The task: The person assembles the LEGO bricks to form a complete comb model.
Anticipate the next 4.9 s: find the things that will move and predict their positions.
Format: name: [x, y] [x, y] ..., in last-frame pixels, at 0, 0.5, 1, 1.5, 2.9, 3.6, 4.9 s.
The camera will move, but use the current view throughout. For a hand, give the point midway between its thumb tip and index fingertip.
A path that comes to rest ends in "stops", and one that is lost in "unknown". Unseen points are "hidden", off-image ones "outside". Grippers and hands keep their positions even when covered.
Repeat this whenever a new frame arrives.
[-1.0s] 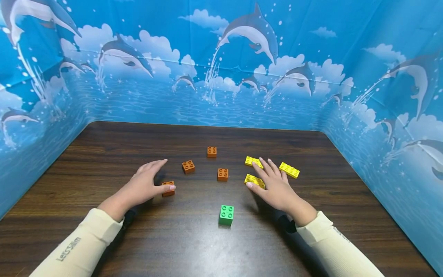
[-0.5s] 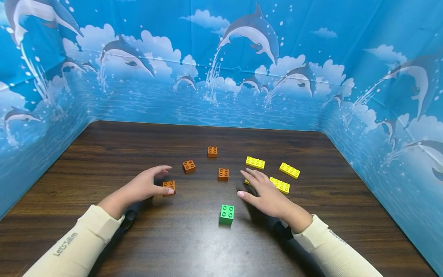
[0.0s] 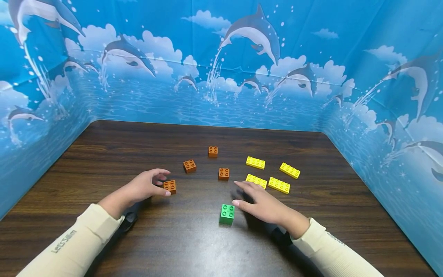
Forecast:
brown 2x2 LEGO brick: [170, 187] [170, 187] [170, 187] [170, 187] [191, 182] [208, 191] [227, 206]
left hand: [165, 184] [165, 186] [165, 188] [164, 190] [187, 184] [202, 193] [221, 209]
right hand: [229, 192] [226, 203] [223, 215] [223, 218] stops

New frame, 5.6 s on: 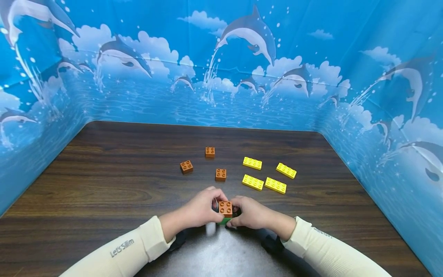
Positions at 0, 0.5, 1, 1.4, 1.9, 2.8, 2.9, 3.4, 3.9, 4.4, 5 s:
right hand: [221, 220] [221, 219] [221, 209] [222, 211] [222, 213] [252, 171] [255, 171] [266, 174] [267, 182] [269, 187] [271, 183]

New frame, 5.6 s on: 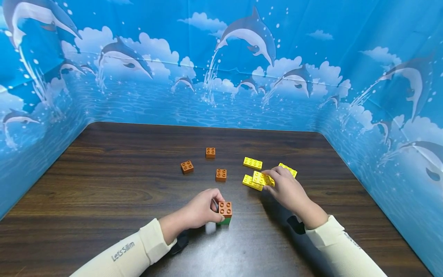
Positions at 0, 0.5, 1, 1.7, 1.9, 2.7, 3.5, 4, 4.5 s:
yellow 2x4 LEGO plate: [264, 180] [245, 194] [236, 203] [233, 206] stops
right hand: [258, 183] [239, 197] [231, 205] [227, 208] stops

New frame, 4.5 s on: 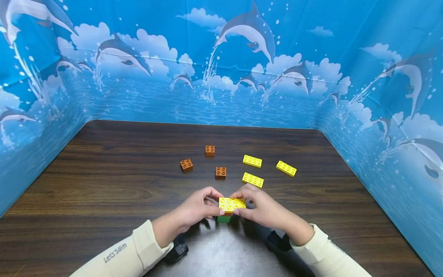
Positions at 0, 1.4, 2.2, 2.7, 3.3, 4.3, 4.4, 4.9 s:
left hand: [219, 206] [217, 205] [183, 160] [178, 154] [179, 160] stops

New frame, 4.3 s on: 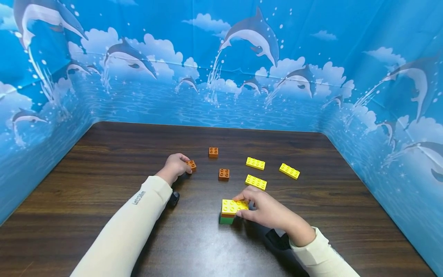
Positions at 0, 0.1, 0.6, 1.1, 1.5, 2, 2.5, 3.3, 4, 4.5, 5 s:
brown 2x2 LEGO brick: [190, 165] [190, 165] [190, 163] [191, 161] [198, 167] [212, 180] [224, 193] [228, 201] stops
left hand: [185, 167] [185, 166] [185, 163] [185, 161] [193, 169] [207, 181] [219, 194] [222, 204] stops

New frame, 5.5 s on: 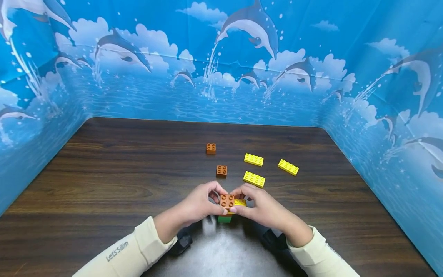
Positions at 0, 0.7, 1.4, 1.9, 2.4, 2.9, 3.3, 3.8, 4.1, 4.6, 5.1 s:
yellow 2x4 LEGO plate: [254, 179] [254, 179] [254, 179] [253, 179] [252, 179] [251, 175] [245, 175] [240, 185] [240, 191] [236, 198] [234, 199]
right hand: [225, 204] [235, 179] [248, 172] [247, 178] [249, 181] [247, 178] [240, 178] [237, 188] [236, 193] [232, 199] [230, 201]

